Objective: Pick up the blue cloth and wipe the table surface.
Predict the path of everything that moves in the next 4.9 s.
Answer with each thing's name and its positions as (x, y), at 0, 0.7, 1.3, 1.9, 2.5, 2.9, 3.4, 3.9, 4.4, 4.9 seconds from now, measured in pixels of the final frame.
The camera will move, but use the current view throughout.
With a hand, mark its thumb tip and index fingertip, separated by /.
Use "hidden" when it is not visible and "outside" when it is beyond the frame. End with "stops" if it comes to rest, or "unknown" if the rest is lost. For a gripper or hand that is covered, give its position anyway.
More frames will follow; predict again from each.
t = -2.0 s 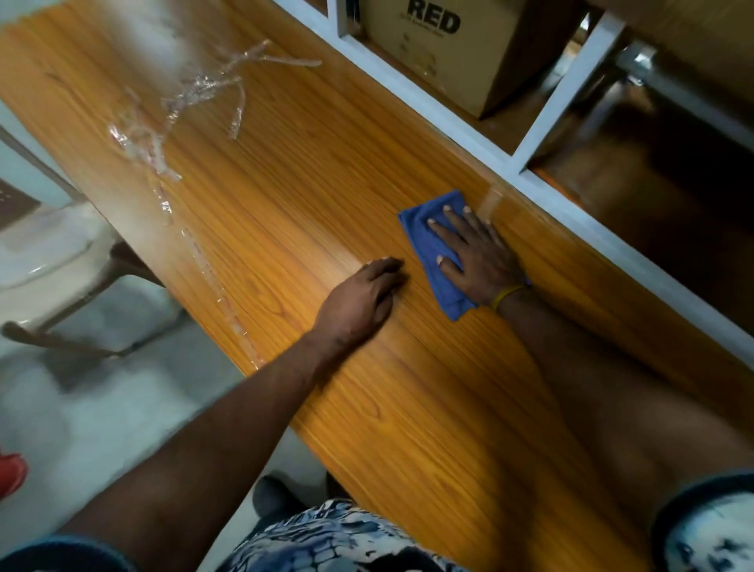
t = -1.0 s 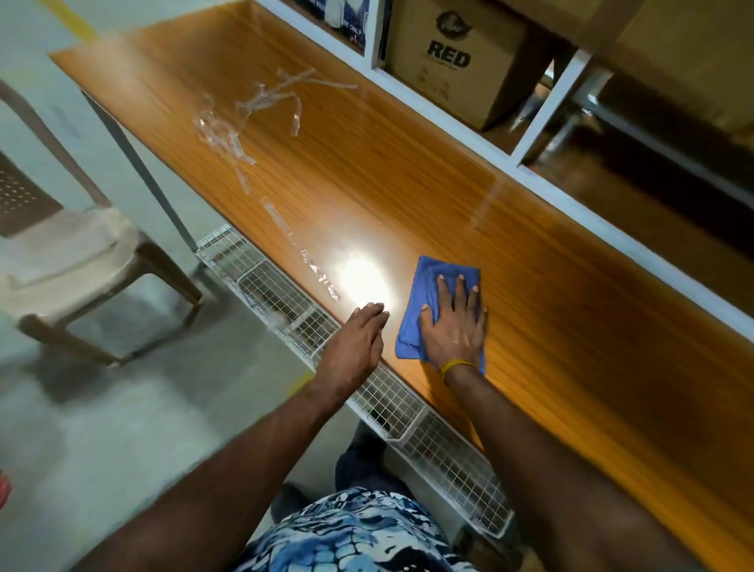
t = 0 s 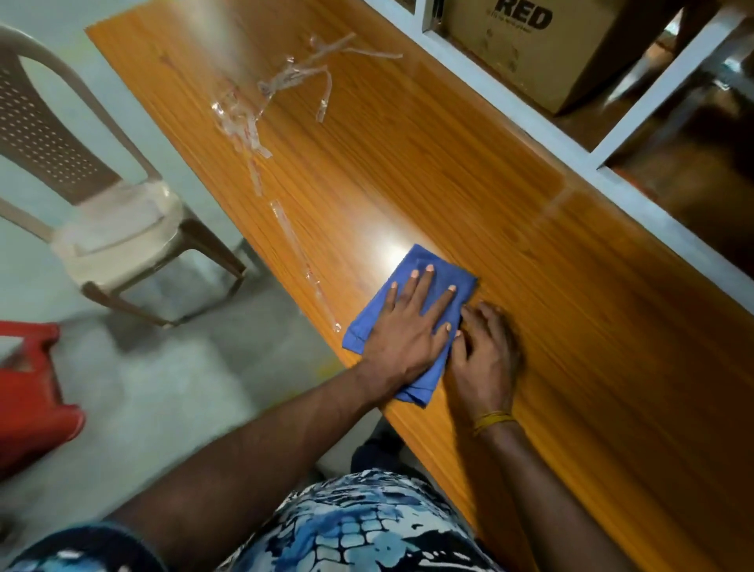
blue cloth: (410, 321) (340, 238) (280, 264) (311, 247) (395, 163) (427, 123) (383, 92) (276, 123) (219, 165) (216, 196)
tangle of clear tape scraps: (262, 104) (262, 104) (262, 104) (262, 104) (262, 104) (262, 104) (264, 99) (227, 122) (183, 150) (184, 201)
strip of clear tape: (305, 265) (272, 220) (222, 185) hidden hidden hidden hidden hidden hidden hidden
left hand: (447, 325)/(446, 290) (373, 231)/(369, 201) (303, 251)/(279, 224) (341, 252)/(350, 217) (424, 169)/(433, 152) (455, 125)/(463, 104) (406, 75)/(393, 58) (290, 102)/(266, 89) (230, 142)/(201, 131) (227, 178)/(199, 162)
right hand: (461, 335)/(462, 312) (410, 303)/(413, 270) (379, 295)/(390, 264) (368, 281)/(384, 252) (431, 204)/(445, 178) (451, 156)/(468, 133) (427, 132)/(437, 108) (359, 148)/(364, 123) (295, 182)/(304, 153) (271, 199)/(282, 169)

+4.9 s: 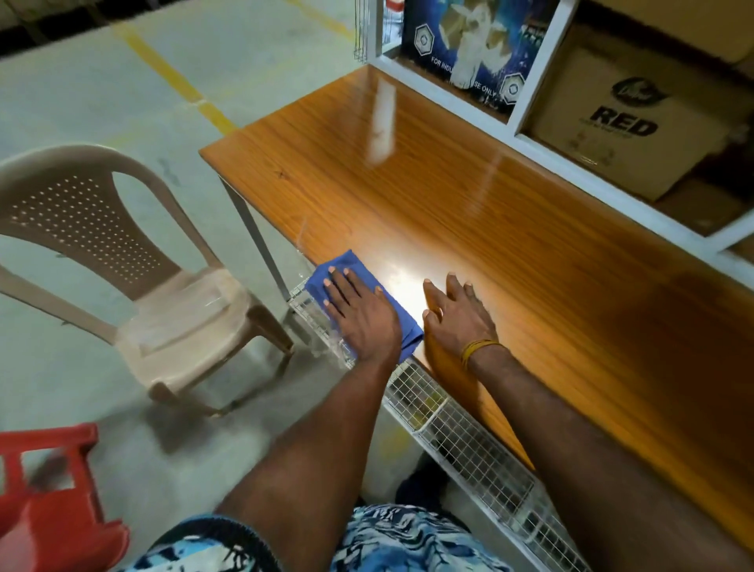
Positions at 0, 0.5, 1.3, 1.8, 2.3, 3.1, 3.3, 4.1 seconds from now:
blue cloth: (363, 307) (380, 300) (445, 219) (465, 174) (433, 165) (329, 237) (321, 244) (293, 231)
left hand: (376, 290)/(344, 275) (406, 293)/(402, 259) (474, 222)/(478, 204) (494, 172)/(492, 157) (454, 149)/(438, 134) (338, 214)/(309, 204) (331, 222)/(304, 213) (300, 211)/(273, 197)
right hand: (429, 309)/(431, 278) (443, 314)/(450, 285) (483, 237)/(493, 216) (490, 201)/(513, 179) (483, 189)/(497, 167) (397, 234)/(399, 206) (382, 244)/(377, 220) (350, 238)/(337, 219)

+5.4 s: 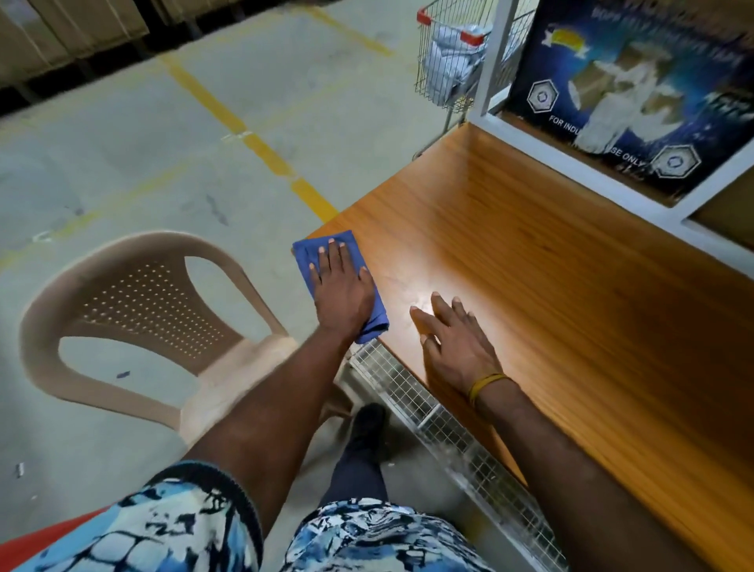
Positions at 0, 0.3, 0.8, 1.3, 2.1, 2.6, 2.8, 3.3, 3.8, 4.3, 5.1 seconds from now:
blue cloth: (339, 287) (350, 259) (394, 201) (440, 166) (471, 209) (417, 291) (414, 318) (432, 302) (491, 227) (537, 204) (514, 274)
left hand: (360, 270)/(339, 245) (378, 248)/(370, 222) (422, 197)/(421, 173) (468, 164)/(469, 146) (482, 228)/(510, 219) (449, 306)/(466, 279) (450, 330)/(460, 300) (466, 304)/(469, 274) (522, 226)/(521, 203) (569, 208)/(574, 187) (536, 296)/(562, 282)
right hand: (426, 333)/(415, 304) (417, 302)/(412, 274) (434, 258)/(442, 234) (447, 241)/(462, 218) (465, 276)/(486, 255) (458, 348)/(479, 321) (458, 375)/(482, 348) (477, 346)/(495, 323) (504, 305)/(523, 283) (517, 293)/(533, 272) (539, 344)/(549, 316)

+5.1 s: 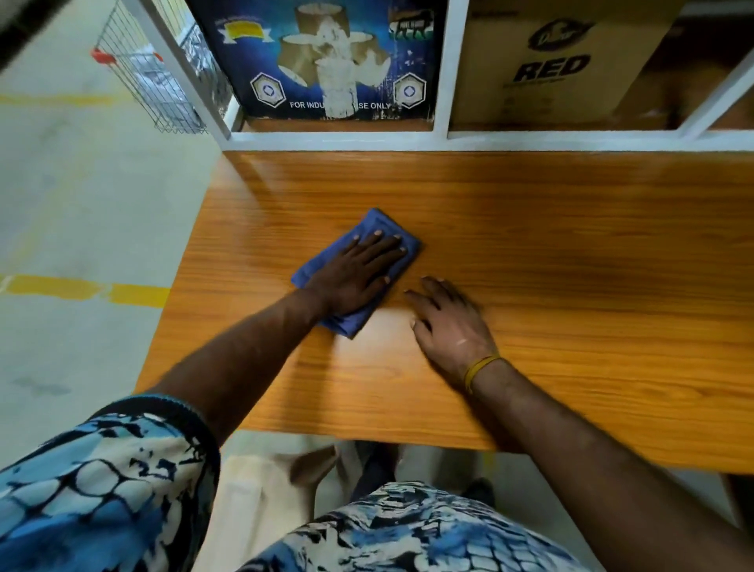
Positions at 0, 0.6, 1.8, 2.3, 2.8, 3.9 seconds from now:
blue cloth: (357, 271) (394, 366) (419, 273) (425, 186) (437, 243) (519, 324)
left hand: (387, 279)/(399, 250) (434, 351)/(419, 311) (445, 254)/(423, 229) (459, 188)/(459, 165) (461, 250)/(473, 220) (541, 301)/(504, 281)
right hand: (415, 320)/(408, 289) (477, 375)/(464, 342) (482, 286)/(472, 257) (480, 283)/(472, 252) (506, 300)/(496, 266) (589, 309)/(574, 275)

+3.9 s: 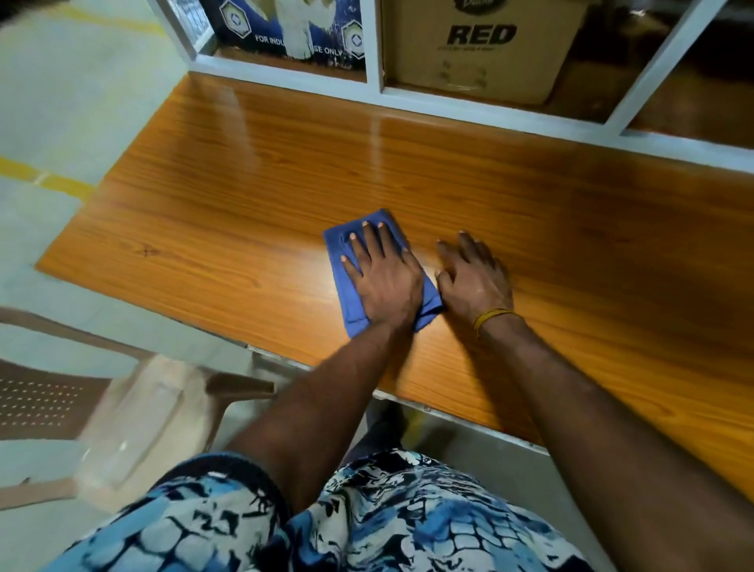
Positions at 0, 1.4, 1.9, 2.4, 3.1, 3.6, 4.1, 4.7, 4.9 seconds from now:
blue cloth: (381, 272) (432, 169) (417, 272) (458, 366) (458, 250) (491, 175) (526, 192) (525, 316) (535, 360)
left hand: (403, 254)/(378, 231) (454, 184)/(474, 167) (454, 282)/(462, 252) (490, 353)/(460, 315) (485, 230)/(460, 207) (521, 159)/(501, 138) (553, 207)/(572, 184) (558, 337)/(575, 310) (582, 375)/(591, 337)
right hand: (441, 269)/(442, 238) (461, 222)/(463, 198) (494, 281)/(496, 251) (538, 324)/(543, 289) (549, 283)/(547, 250) (551, 255)/(551, 226) (563, 271)/(565, 238) (606, 346)/(610, 307) (623, 368)/(623, 328)

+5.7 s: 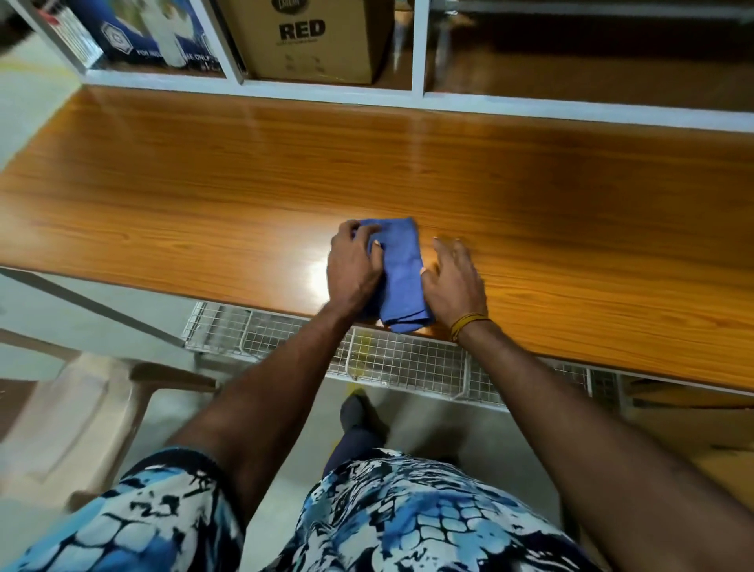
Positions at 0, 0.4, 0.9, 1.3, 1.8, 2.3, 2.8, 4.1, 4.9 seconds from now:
blue cloth: (392, 271) (380, 266) (431, 254) (442, 230) (436, 177) (438, 141) (453, 181) (510, 243) (505, 149)
left hand: (375, 245)/(373, 231) (348, 241)/(351, 231) (380, 227)/(382, 219) (387, 225)/(386, 215) (403, 210)/(397, 197) (405, 210)/(401, 197) (409, 226)/(403, 217) (465, 259)/(465, 251) (509, 207)/(495, 199)
right hand: (427, 269)/(436, 241) (374, 271)/(392, 239) (418, 264)/(424, 221) (423, 236)/(438, 204) (427, 186)/(421, 164) (428, 152)/(424, 126) (438, 190)/(448, 163) (506, 253)/(494, 219) (500, 160)/(490, 134)

